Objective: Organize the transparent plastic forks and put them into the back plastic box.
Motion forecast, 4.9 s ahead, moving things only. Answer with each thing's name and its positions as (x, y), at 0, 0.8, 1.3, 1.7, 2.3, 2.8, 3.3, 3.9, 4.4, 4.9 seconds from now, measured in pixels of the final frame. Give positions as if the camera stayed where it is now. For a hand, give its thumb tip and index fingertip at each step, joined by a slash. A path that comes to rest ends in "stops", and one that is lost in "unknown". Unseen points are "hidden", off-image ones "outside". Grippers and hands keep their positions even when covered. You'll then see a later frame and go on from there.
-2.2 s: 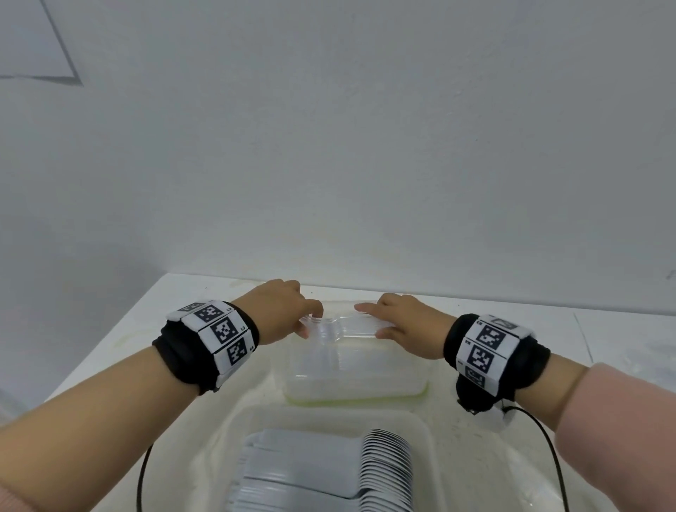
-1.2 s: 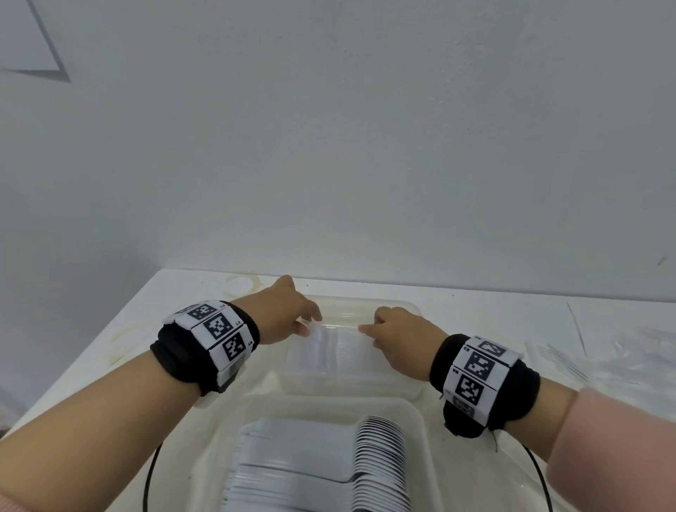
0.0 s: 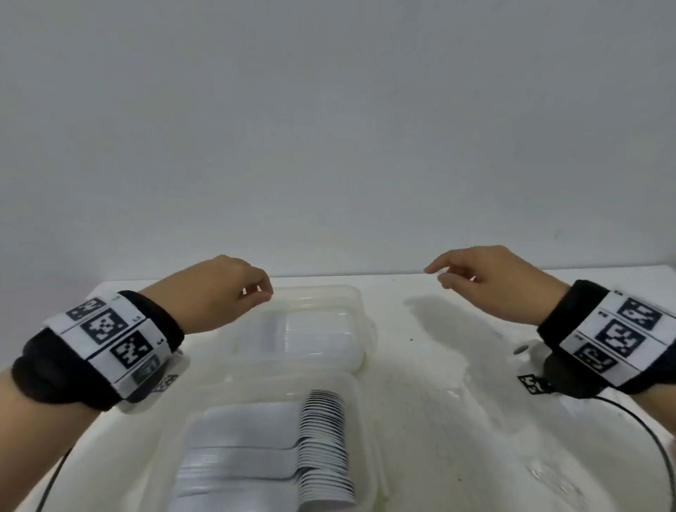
bunch of clear plastic forks: hidden (622, 409) (622, 409) (610, 409) (610, 392) outside outside outside outside outside
left hand: (270, 292)/(272, 298) (561, 433)/(537, 390) (511, 405)/(488, 369) (498, 402)/(480, 372) (482, 385)/(467, 369) (547, 354)/(547, 325) (567, 347)/(551, 333) (532, 308)/(538, 313) (505, 367)/(453, 333) (534, 379)/(472, 352)
right hand: (439, 272)/(423, 271) (659, 421)/(628, 408) (557, 391)/(525, 371) (554, 387)/(554, 378) (560, 354)/(546, 368) outside outside outside outside (672, 373)/(661, 378)

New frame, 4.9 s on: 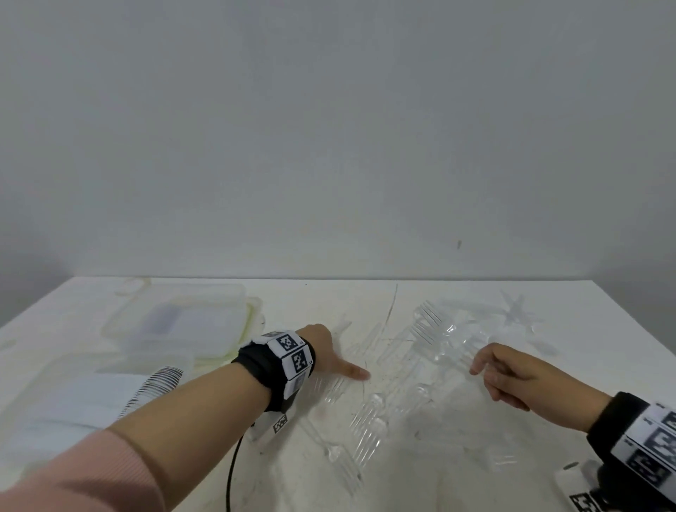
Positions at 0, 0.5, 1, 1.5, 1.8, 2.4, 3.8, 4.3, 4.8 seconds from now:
bunch of clear plastic forks: (449, 340) (451, 337) (442, 340) (393, 345) (323, 399) (312, 426) (498, 399) (528, 324) (400, 329)
small bunch of clear plastic forks: (340, 367) (343, 358) (354, 352) (297, 319) (227, 324) (239, 315) (440, 345) (428, 326) (344, 345)
left hand: (369, 373)/(336, 348) (344, 371)/(322, 361) (361, 350)/(355, 366) (312, 299)/(315, 310) (253, 296)/(256, 308) (276, 288)/(276, 301) (444, 341)/(432, 358) (431, 314)/(418, 332) (387, 337)/(371, 345)
right hand: (487, 374)/(473, 377) (492, 370)/(476, 373) (483, 372)/(465, 373) (409, 353)/(411, 366) (320, 444)/(333, 433) (334, 441)/(341, 434) (527, 433)/(546, 436) (527, 361)/(527, 353) (396, 366)/(392, 352)

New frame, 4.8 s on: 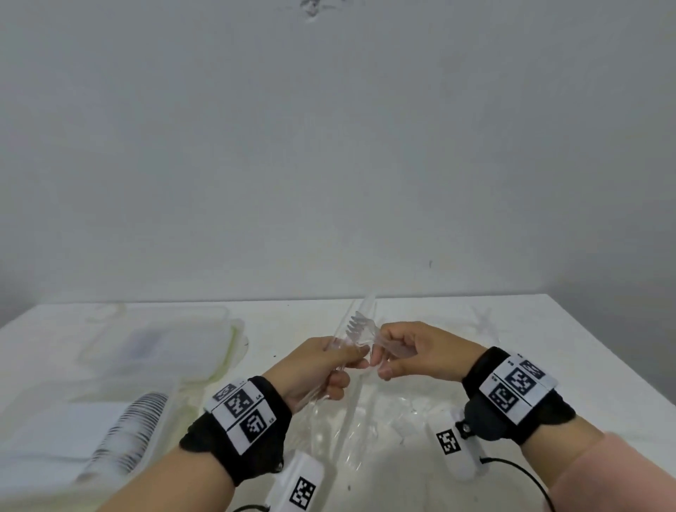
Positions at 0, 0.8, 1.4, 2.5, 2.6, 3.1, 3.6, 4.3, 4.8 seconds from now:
bunch of clear plastic forks: (380, 340) (377, 326) (362, 336) (348, 344) (349, 345) (329, 332) (337, 338) (342, 342) (339, 351)
small bunch of clear plastic forks: (336, 348) (298, 337) (281, 326) (296, 324) (297, 324) (257, 316) (266, 321) (276, 326) (294, 333)
left hand: (369, 348)/(354, 356) (321, 315)/(331, 317) (303, 309)/(310, 315) (322, 322)/(325, 317) (324, 323)/(328, 319) (278, 301)/(285, 299) (289, 310)/(296, 305) (303, 316)/(308, 316) (319, 324)/(323, 327)
right hand: (378, 375)/(374, 361) (348, 351)/(332, 343) (362, 337)/(361, 334) (352, 353)/(350, 350) (355, 353)/(348, 345) (380, 374)/(372, 374) (432, 295)/(459, 271) (367, 344)/(372, 349) (342, 350)/(324, 322)

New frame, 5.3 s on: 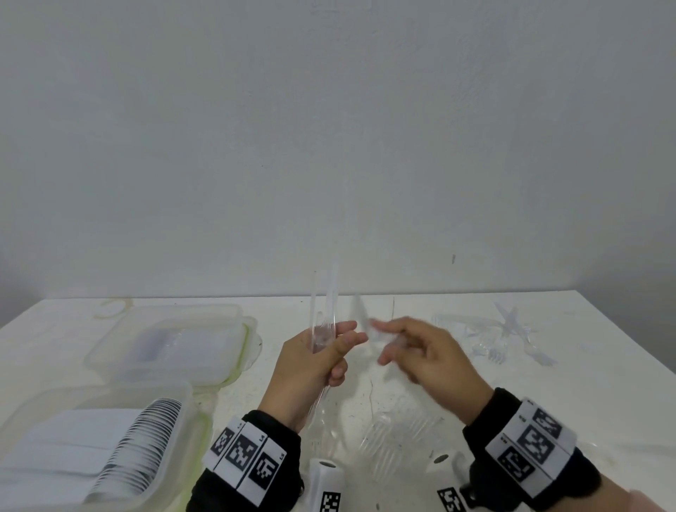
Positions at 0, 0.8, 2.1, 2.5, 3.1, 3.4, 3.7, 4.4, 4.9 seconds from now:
bunch of clear plastic forks: (387, 340) (462, 281) (399, 349) (394, 359) (391, 366) (386, 371) (382, 369) (406, 312) (442, 308)
small bunch of clear plastic forks: (324, 340) (316, 350) (316, 332) (314, 330) (308, 331) (311, 335) (315, 335) (332, 348) (307, 340)
left hand: (357, 333)/(354, 324) (338, 325)/(352, 330) (346, 337)/(346, 342) (345, 337)/(348, 333) (346, 342)/(342, 326) (349, 347)/(341, 324) (354, 339)/(346, 324) (367, 346)/(371, 358) (344, 344)/(345, 345)
right hand: (387, 345)/(372, 324) (447, 256)/(463, 248) (399, 363)/(389, 346) (393, 364)/(381, 356) (393, 363)/(368, 361) (384, 366)/(367, 366) (383, 371)/(368, 361) (379, 310)/(383, 290) (422, 308)/(427, 290)

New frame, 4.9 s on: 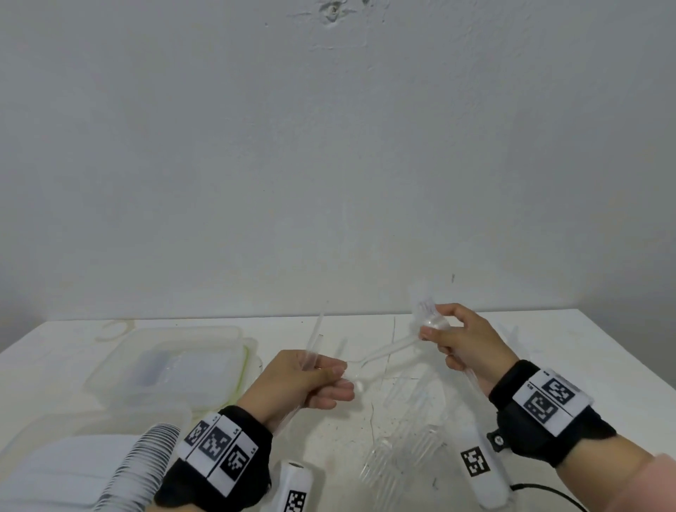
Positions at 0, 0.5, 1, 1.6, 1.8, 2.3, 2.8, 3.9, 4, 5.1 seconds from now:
bunch of clear plastic forks: (441, 330) (402, 362) (376, 375) (386, 330) (378, 333) (411, 328) (453, 332) (388, 386) (384, 388) (399, 377)
small bunch of clear plastic forks: (306, 364) (309, 352) (307, 352) (335, 366) (344, 368) (356, 375) (378, 357) hidden hidden hidden
left hand: (344, 368)/(345, 369) (349, 353)/(351, 361) (345, 341)/(354, 350) (370, 367)/(369, 360) (381, 371)/(384, 371) (389, 387)/(382, 393) (340, 362)/(344, 382) (336, 368)/(339, 377) (333, 370)/(339, 379) (344, 353)/(327, 358)
right hand: (422, 331)/(427, 312) (397, 382)/(391, 354) (381, 374)/(367, 362) (362, 348)/(370, 311) (351, 351)/(361, 310) (382, 326)/(395, 300) (425, 320)/(447, 297) (381, 399)/(365, 368) (376, 409)/(366, 370) (383, 400)/(391, 360)

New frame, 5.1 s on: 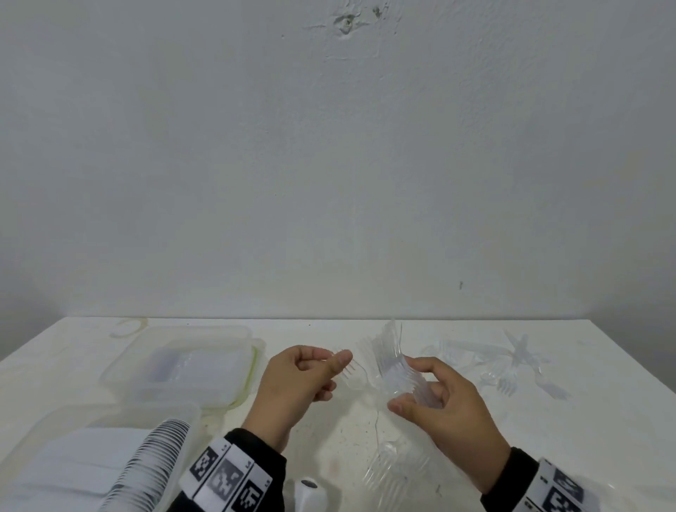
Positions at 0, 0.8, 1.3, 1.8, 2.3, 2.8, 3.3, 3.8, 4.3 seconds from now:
bunch of clear plastic forks: (404, 380) (408, 385) (405, 387) (404, 390) (404, 391) (388, 389) (383, 387) (382, 393) (377, 392)
left hand: (350, 354)/(334, 360) (351, 358)/(366, 346) (350, 361)/(361, 351) (362, 373)/(368, 358) (363, 375)/(373, 379) (365, 379)/(369, 375) (370, 376)/(378, 378) (367, 374)/(372, 368) (365, 363)/(372, 366)
right hand: (387, 402)/(396, 363) (391, 388)/(390, 366) (389, 384)/(389, 367) (390, 392)/(389, 375) (387, 401)/(386, 378) (382, 410)/(374, 373) (384, 386)/(367, 358) (383, 390)/(363, 364) (377, 384)/(355, 360)

